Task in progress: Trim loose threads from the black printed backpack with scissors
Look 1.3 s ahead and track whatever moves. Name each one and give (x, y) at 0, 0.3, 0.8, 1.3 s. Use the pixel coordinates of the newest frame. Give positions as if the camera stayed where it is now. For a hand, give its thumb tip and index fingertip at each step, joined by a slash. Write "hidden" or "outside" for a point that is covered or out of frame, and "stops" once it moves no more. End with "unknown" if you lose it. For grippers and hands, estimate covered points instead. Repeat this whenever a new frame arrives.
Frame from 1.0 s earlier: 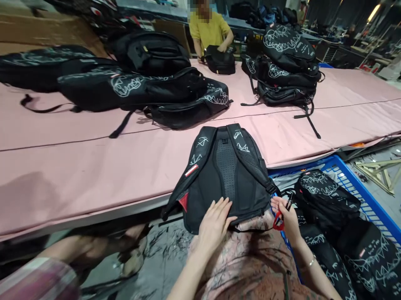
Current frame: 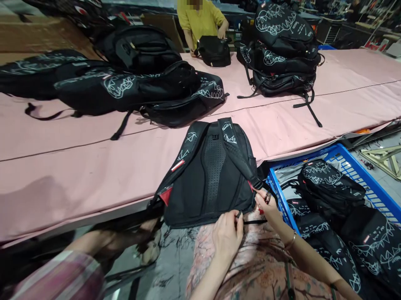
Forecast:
red-handled scissors: (257, 210) (252, 212) (252, 213) (268, 197)
left hand: (241, 217)/(239, 216) (239, 217)/(239, 220) (177, 235)/(178, 243) (155, 225)/(156, 220)

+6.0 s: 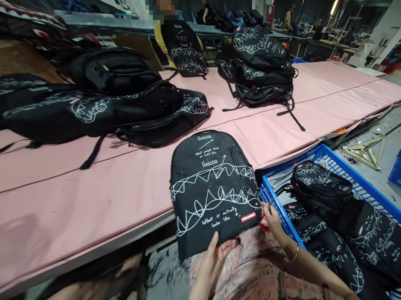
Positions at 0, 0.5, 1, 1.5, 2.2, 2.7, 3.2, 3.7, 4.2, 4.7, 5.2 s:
red-handled scissors: hidden (262, 212) (261, 216) (261, 221) (261, 223) stops
left hand: (222, 234)/(226, 232) (216, 236)/(222, 239) (239, 232)/(233, 212) (238, 232)/(233, 212) (237, 234)/(233, 215) (237, 233)/(230, 214) (239, 235)/(234, 216) (238, 237)/(237, 220) (236, 233)/(239, 224) (235, 232)/(236, 225) (235, 232)/(234, 214)

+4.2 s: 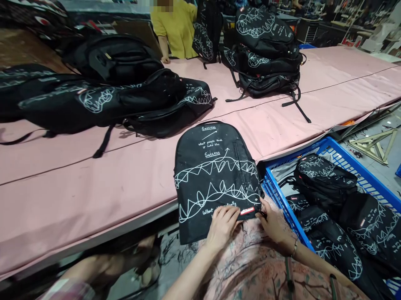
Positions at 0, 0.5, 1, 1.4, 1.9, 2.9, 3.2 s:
left hand: (240, 220)/(242, 212) (239, 219)/(239, 212) (238, 219)/(238, 202) (238, 218)/(237, 202) (239, 218)/(236, 203) stops

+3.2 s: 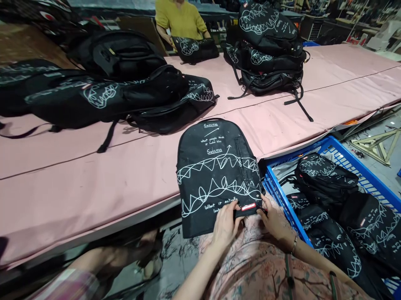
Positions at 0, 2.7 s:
left hand: (240, 214)/(238, 201) (261, 208)/(260, 194)

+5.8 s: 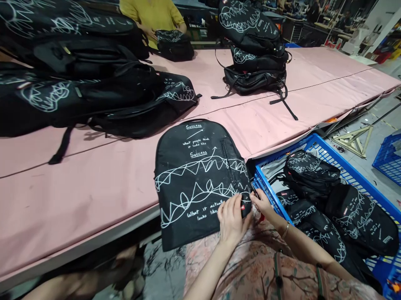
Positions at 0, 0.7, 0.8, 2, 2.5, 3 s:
red-handled scissors: (256, 194) (257, 192) (257, 193) (257, 197) (254, 201) (253, 205)

